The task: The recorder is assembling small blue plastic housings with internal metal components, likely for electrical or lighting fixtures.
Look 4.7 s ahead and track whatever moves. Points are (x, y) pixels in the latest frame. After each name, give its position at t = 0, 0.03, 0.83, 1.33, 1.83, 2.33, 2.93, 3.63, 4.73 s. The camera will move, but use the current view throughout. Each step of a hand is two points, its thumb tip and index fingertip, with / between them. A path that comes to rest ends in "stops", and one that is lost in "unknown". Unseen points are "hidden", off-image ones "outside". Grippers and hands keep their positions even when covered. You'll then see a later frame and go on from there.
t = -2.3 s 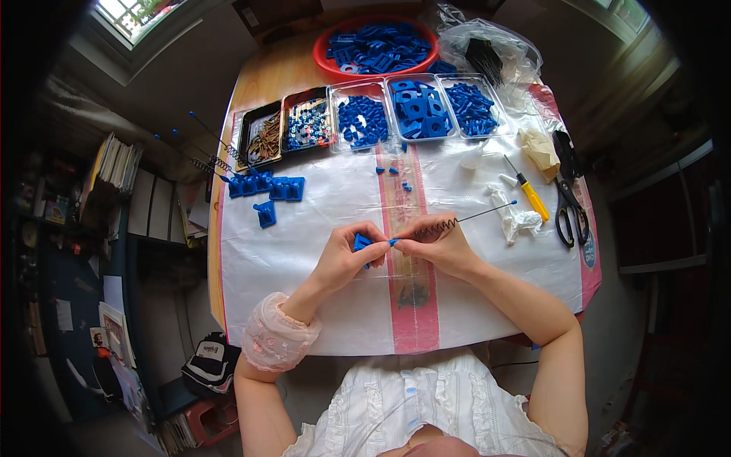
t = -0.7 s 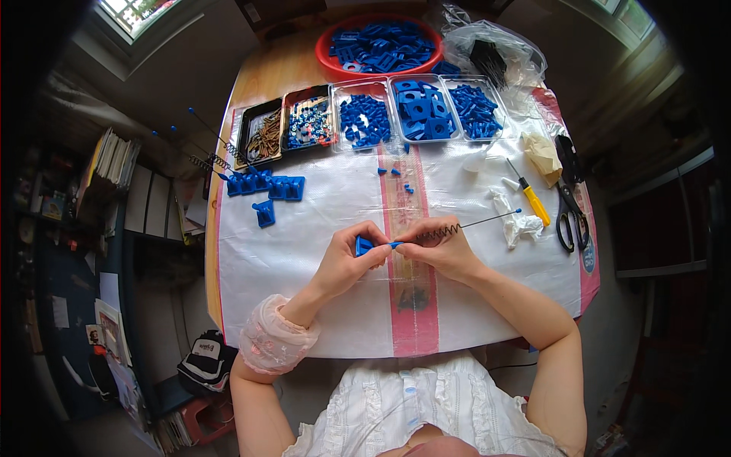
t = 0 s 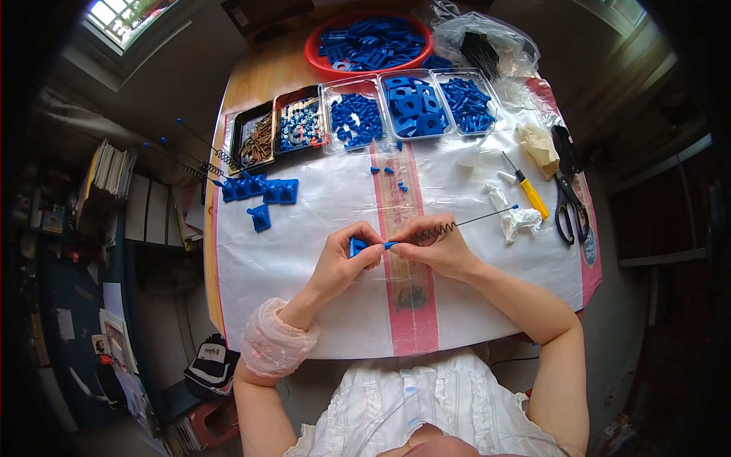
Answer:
blue plastic base with coiled wire antenna: (359, 246) (359, 246) (364, 252) (365, 253) (363, 254) (363, 254) (363, 254) (360, 248) (327, 227)
left hand: (384, 249)/(380, 249) (383, 249)/(380, 249) (385, 249)/(382, 243) (384, 250)/(383, 245) (385, 255)/(380, 249) (385, 255)/(380, 250) (385, 255)/(380, 250) (386, 252)/(384, 251) (351, 227)/(349, 228)
right hand: (397, 251)/(393, 244) (397, 251)/(393, 244) (397, 249)/(394, 242) (398, 250)/(395, 244) (398, 251)/(395, 247) (399, 252)/(395, 248) (398, 252)/(395, 247) (397, 250)/(393, 242) (443, 185)/(433, 172)

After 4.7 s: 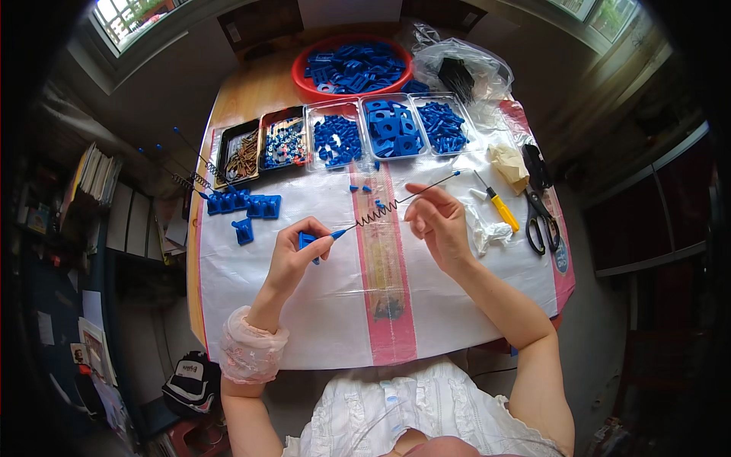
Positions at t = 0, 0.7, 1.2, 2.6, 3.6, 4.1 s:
blue plastic base with coiled wire antenna: (308, 240) (314, 242) (314, 243) (334, 251) (343, 269) (345, 269)
left hand: (331, 240)/(329, 242) (335, 241)/(334, 244) (337, 240)/(337, 245) (356, 254)/(356, 251) (364, 262)/(359, 258) (365, 262)/(368, 255)
right hand: (417, 202)/(408, 190) (464, 171)/(457, 171) (466, 170)/(460, 171) (391, 240)/(384, 230) (380, 260)/(379, 255) (381, 257)/(380, 253)

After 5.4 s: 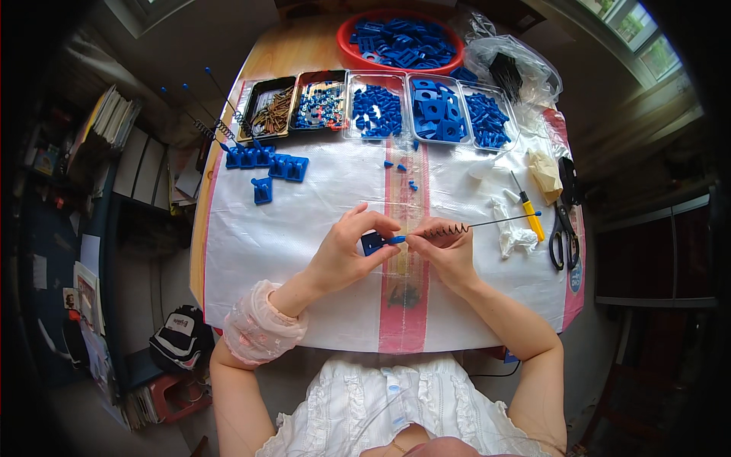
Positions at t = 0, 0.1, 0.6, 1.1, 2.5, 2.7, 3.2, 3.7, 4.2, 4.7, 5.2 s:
left hand: (395, 249)/(397, 236) (394, 248)/(395, 237) (393, 246)/(398, 237) (394, 247)/(394, 241) (395, 245)/(394, 239) (394, 245)/(395, 240) (394, 248)/(395, 242) (394, 249)/(394, 244) (393, 249)/(394, 244) (398, 249)/(397, 243) (387, 224)/(395, 214)
right hand: (409, 241)/(409, 237) (410, 241)/(409, 238) (409, 239)/(409, 235) (405, 243)/(406, 239) (407, 238)/(406, 233) (407, 240)/(405, 234) (405, 245)/(407, 240) (405, 245)/(408, 241) (404, 244)/(407, 240) (408, 235)/(406, 235) (417, 226)/(408, 226)

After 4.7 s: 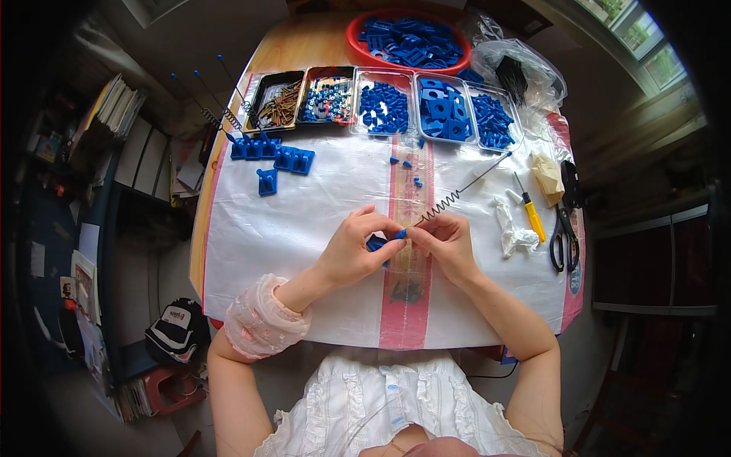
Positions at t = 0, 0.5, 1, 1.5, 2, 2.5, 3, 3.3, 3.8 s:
blue plastic base with coiled wire antenna: (377, 243) (382, 234) (290, 185) (225, 168) (234, 169) stops
left hand: (402, 244)/(401, 238) (392, 219)/(400, 209) (284, 173)/(286, 159) (214, 163)/(214, 159) (226, 164)/(227, 156) (233, 170)/(221, 156) (237, 173)/(223, 162) (235, 173)/(219, 161) (250, 190)/(244, 192)

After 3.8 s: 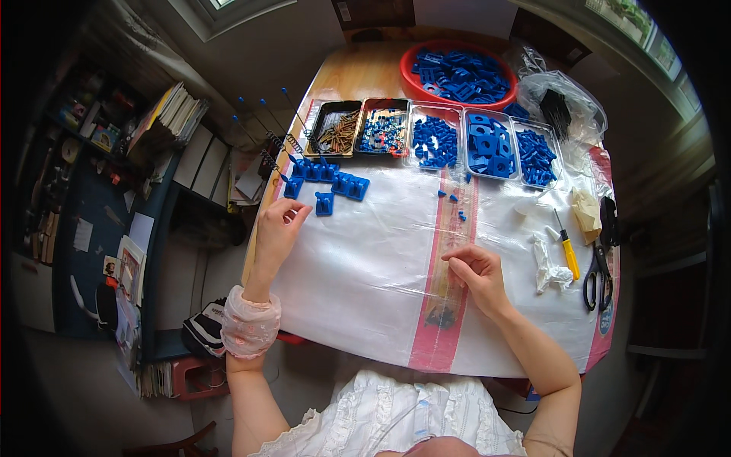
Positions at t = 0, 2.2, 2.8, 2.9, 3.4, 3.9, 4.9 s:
blue plastic base with swivel stem: (324, 205) (435, 257) (436, 254) (436, 251) (435, 253) (437, 263) (435, 281)
left hand: (308, 208)/(302, 209) (435, 266)/(440, 249) (432, 262)/(437, 246) (433, 260)/(437, 244) (434, 262)/(437, 242) (435, 272)/(444, 253) (433, 264)/(449, 280)

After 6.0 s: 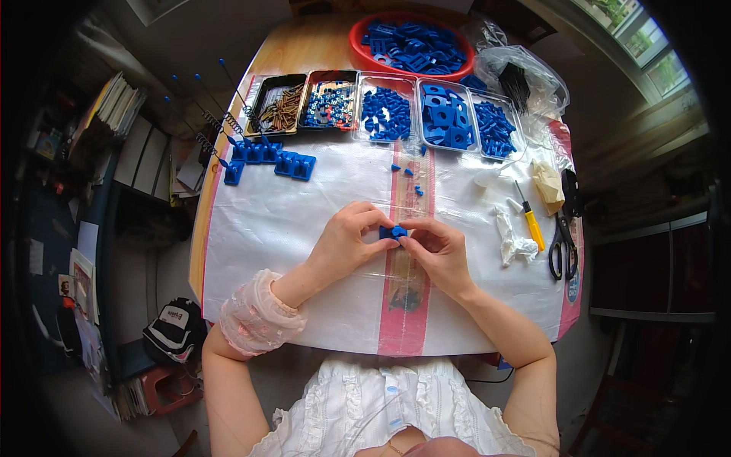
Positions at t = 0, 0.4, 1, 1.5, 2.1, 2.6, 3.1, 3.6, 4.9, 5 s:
black coiled wire: hidden hidden hidden hidden hidden hidden (613, 132) (433, 183) (459, 190) (472, 182)
left hand: (393, 241)/(389, 229) (393, 243)/(390, 227) (392, 245)/(395, 223) (392, 248)/(391, 212) (392, 246)/(388, 211) (389, 244)/(392, 224) (388, 241)/(390, 223) (391, 241)/(392, 221) (389, 238)/(390, 219) (386, 233)/(387, 215)
right hand: (406, 240)/(402, 226) (432, 222)/(431, 208) (522, 200)/(530, 179) (551, 112)/(551, 111) (512, 85)/(514, 84) (536, 89)/(540, 87) (589, 182)/(585, 185) (407, 219)/(411, 216) (420, 213)/(426, 208) (432, 209)/(438, 204)

